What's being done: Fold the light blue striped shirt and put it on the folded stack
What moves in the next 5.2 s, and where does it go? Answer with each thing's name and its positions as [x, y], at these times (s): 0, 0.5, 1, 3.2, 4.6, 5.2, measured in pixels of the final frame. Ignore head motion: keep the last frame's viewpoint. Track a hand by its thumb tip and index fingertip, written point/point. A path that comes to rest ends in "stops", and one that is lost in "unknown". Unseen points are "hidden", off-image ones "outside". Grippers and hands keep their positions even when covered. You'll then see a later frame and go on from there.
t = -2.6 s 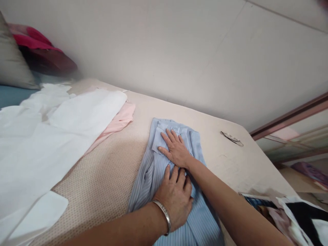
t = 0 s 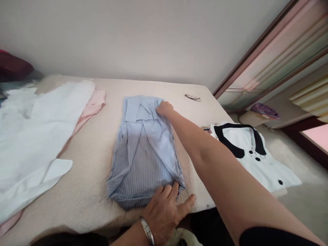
light blue striped shirt: [145, 147] [144, 150] [143, 151] [142, 151] [147, 154] [154, 171]
left hand: [178, 206]/[196, 194] [180, 195]/[184, 181] [172, 192]/[178, 188] [177, 190]/[174, 197] [107, 199]/[119, 181] [109, 221]/[120, 219]
right hand: [156, 109]/[160, 106] [161, 105]/[160, 105] [160, 104]/[158, 106] [150, 104]/[150, 101] [182, 191]/[168, 181] [198, 200]/[188, 205]

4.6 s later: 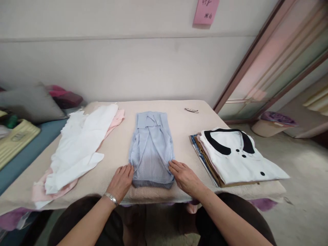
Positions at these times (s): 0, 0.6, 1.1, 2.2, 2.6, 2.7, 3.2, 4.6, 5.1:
left hand: [126, 176]/[134, 168] [128, 182]/[134, 185] [132, 141]/[130, 145] [135, 135]/[134, 140] [133, 133]/[132, 133] [135, 132]/[134, 129] [147, 132]/[143, 126] [135, 145]/[133, 147] [139, 141]/[136, 144]
right hand: [178, 176]/[167, 169] [185, 176]/[178, 180] [168, 140]/[172, 145] [165, 134]/[166, 136] [166, 132]/[168, 132] [164, 132]/[166, 129] [150, 132]/[155, 125] [163, 141]/[167, 144] [165, 139]/[165, 144]

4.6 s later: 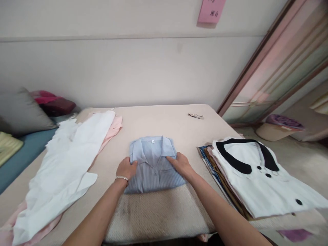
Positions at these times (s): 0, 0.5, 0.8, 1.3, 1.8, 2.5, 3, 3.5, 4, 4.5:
light blue striped shirt: [154, 165] [155, 164] [155, 163] [174, 174] [280, 167] [260, 175] [247, 172] [266, 171] [262, 172] [274, 174]
left hand: [135, 161]/[133, 163] [139, 158]/[136, 161] [138, 157]/[136, 159] [162, 162]/[159, 153] [255, 162]/[241, 152] [242, 175]/[225, 160] [235, 161]/[223, 147] [288, 203]/[275, 180] [271, 193]/[261, 176] [258, 210]/[266, 200]
right hand: [169, 156]/[172, 159] [170, 154]/[171, 160] [170, 156]/[169, 157] [194, 155]/[192, 153] [312, 154]/[302, 150] [291, 159]/[292, 158] [245, 146]/[251, 142] [270, 163]/[273, 153] [270, 166]/[268, 158] [292, 216]/[286, 192]

